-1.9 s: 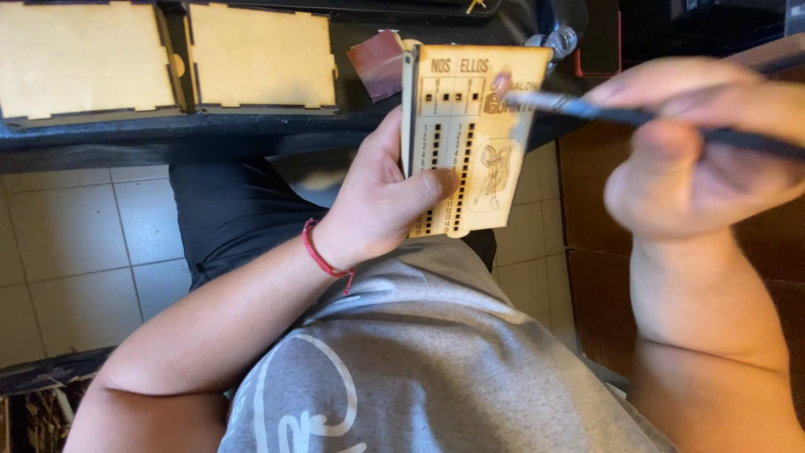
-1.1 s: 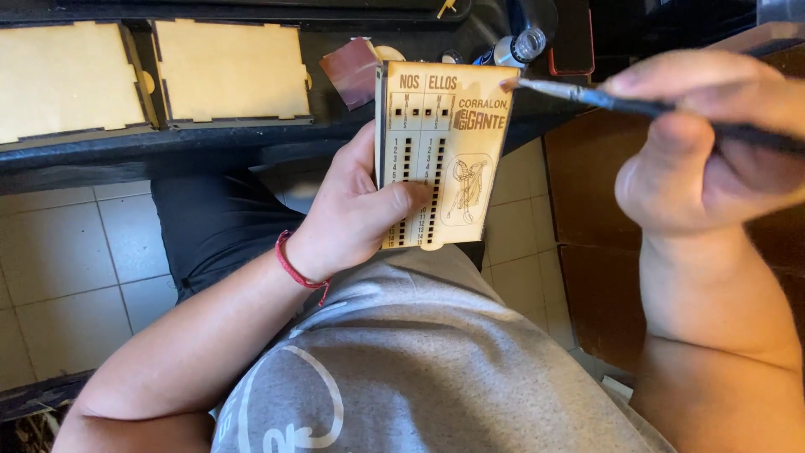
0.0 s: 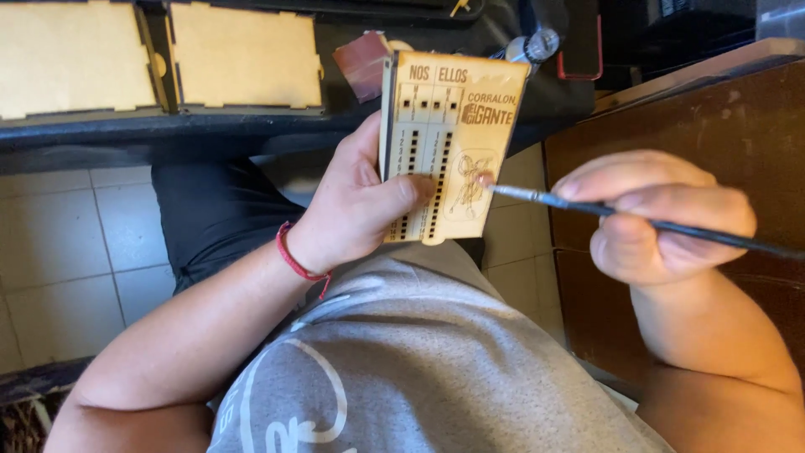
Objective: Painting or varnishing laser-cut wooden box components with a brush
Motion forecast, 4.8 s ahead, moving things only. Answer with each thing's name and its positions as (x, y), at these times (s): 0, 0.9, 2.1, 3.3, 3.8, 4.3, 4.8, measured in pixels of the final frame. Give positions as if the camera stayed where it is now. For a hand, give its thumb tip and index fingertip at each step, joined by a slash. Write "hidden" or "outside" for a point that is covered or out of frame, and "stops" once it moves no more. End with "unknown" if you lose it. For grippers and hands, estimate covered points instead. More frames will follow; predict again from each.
black-handled flat paintbrush: (642, 220) (634, 235) (614, 260) (619, 252) (651, 209) (657, 120) (622, 116)
right hand: (631, 223)/(649, 199) (620, 252)/(635, 228) (610, 269)/(618, 243) (577, 246)/(572, 235) (658, 201)/(651, 188) (685, 127)/(684, 108) (611, 117)/(613, 102)

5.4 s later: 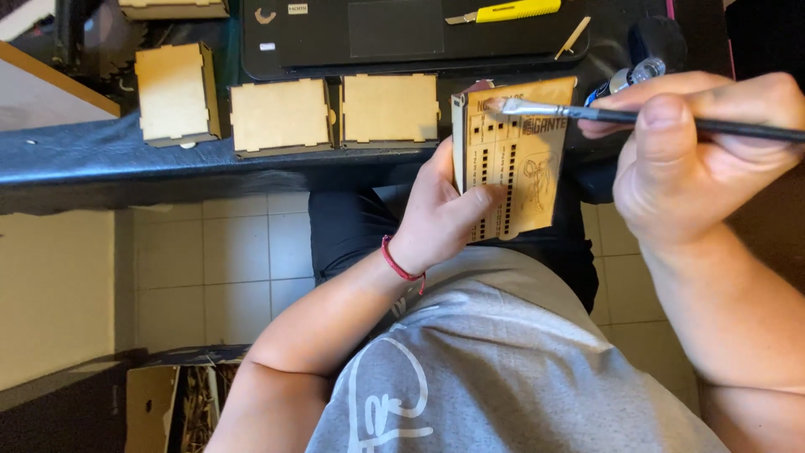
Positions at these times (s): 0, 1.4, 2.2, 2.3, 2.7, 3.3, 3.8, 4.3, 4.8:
engraved wooden scoreboard box: (512, 160) (495, 132) (504, 136) (509, 127) (506, 130) (508, 134) (506, 137) (509, 161) (511, 148)
black-handled flat paintbrush: (667, 122) (648, 234) (641, 238) (606, 267) (648, 214) (680, 206) (657, 240) (765, 258) (620, 261)
left hand: (500, 189)/(497, 147) (497, 180)/(474, 149) (501, 180)/(484, 151) (503, 177)/(485, 149) (505, 174)/(481, 150) (508, 182)/(485, 145) (506, 184)/(492, 150) (495, 200)/(505, 142) (509, 191)/(486, 144)
right hand: (653, 108)/(667, 103) (617, 208)/(647, 206) (590, 223)/(622, 225) (581, 233)/(611, 237) (613, 206)/(639, 209) (649, 203)/(664, 206) (640, 213)/(668, 219) (782, 275)/(787, 220) (578, 250)/(604, 246)

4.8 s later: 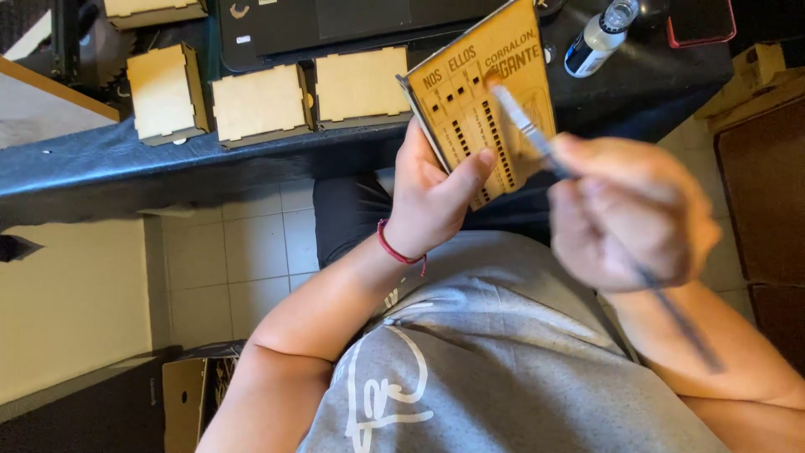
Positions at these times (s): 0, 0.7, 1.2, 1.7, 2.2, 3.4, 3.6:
engraved wooden scoreboard box: (484, 107) (475, 100) (480, 113) (483, 134) (483, 148) (483, 137) (485, 135)
black-handled flat paintbrush: (591, 208) (611, 205) (610, 192) (594, 216) (592, 128) (654, 137) (602, 231)
left hand: (484, 152)/(461, 107) (487, 147)/(457, 119) (483, 172)/(460, 99) (452, 173)/(463, 97) (453, 175)/(465, 146) (446, 179)/(462, 113) (448, 176)/(465, 115)
right hand: (551, 202)/(571, 192) (576, 193)/(585, 183) (575, 181)/(611, 172) (532, 202)/(552, 185) (568, 128)/(550, 135) (605, 145)/(570, 120) (547, 232)/(546, 209)

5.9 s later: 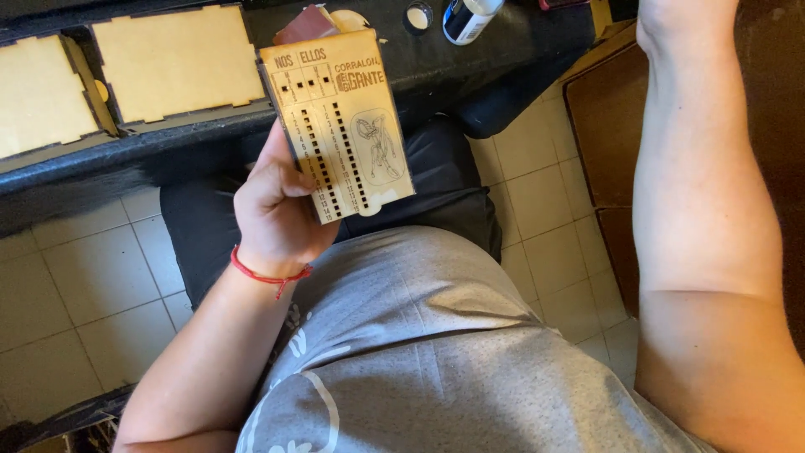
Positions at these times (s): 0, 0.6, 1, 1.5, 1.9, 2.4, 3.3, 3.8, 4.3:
engraved wooden scoreboard box: (340, 128) (381, 104) (415, 102) (420, 102) (419, 99) (418, 100) (403, 97) stops
black-handled flat paintbrush: hidden hidden (559, 42) (548, 42) (565, 51) (533, 101) (513, 177) (533, 233) (497, 114)
left hand: (306, 185)/(326, 93) (345, 150)/(365, 79) (379, 158)/(392, 77) (384, 162)/(392, 64) (382, 160)/(391, 66) (368, 148)/(390, 59) (359, 142)/(369, 61) (350, 130)/(367, 76) (357, 143)/(368, 70)

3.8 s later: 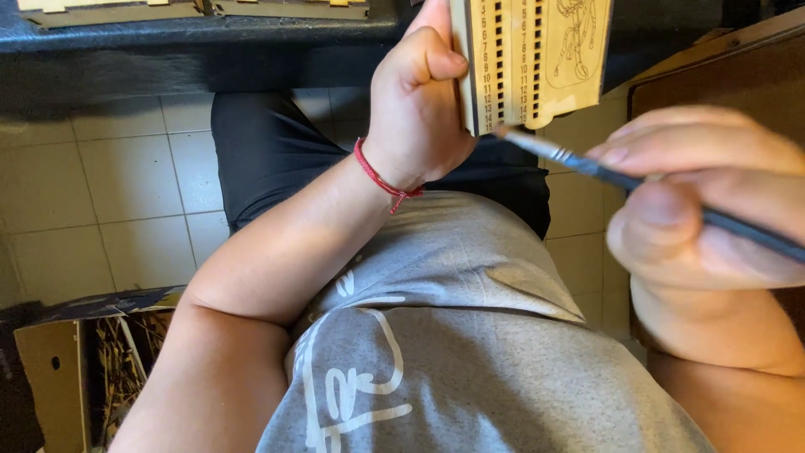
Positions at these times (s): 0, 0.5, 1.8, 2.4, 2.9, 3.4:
black-handled flat paintbrush: (686, 208) (698, 56) hidden (758, 137) (732, 179) (746, 185)
left hand: (457, 63)/outside (461, 79)/outside (452, 67)/(492, 23) (449, 56)/(488, 11) (448, 49)/(474, 26) (454, 52)/(486, 21)
right hand: (664, 194)/(643, 171) (682, 30)/(673, 59) unknown

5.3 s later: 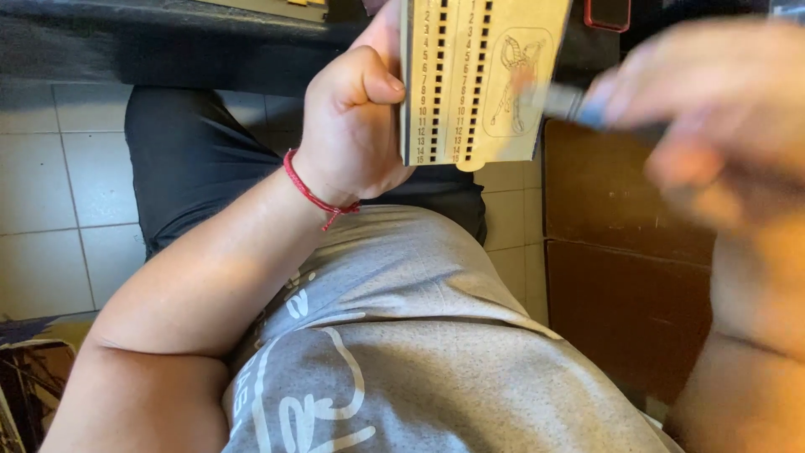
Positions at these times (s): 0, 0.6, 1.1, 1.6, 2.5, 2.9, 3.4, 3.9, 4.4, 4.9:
engraved wooden scoreboard box: (481, 58) (480, 61) (486, 67) (486, 73) (488, 74) (493, 67) (490, 69) (483, 65) (485, 70) (490, 67)
black-handled flat paintbrush: (698, 145) (648, 225) (650, 186) (679, 84) (654, 39) (602, 243) (595, 175) (598, 203) (619, 226) (634, 214)
left hand: (393, 88)/outside (397, 90)/(458, 2) (405, 95)/outside (409, 102)/outside (418, 107)/outside (421, 99)/outside (419, 98)/outside (415, 93)/(459, 24) (413, 93)/(459, 33) (412, 99)/outside
right hand: (678, 158)/(683, 101) (605, 220)/(618, 184) (598, 192)/(605, 152) (646, 122)/(663, 67) (648, 59)/(672, 30) (530, 235)/(555, 214) (535, 184)/(549, 149) (539, 209)/(520, 175) (575, 238)/(547, 206) (594, 219)/(583, 204)

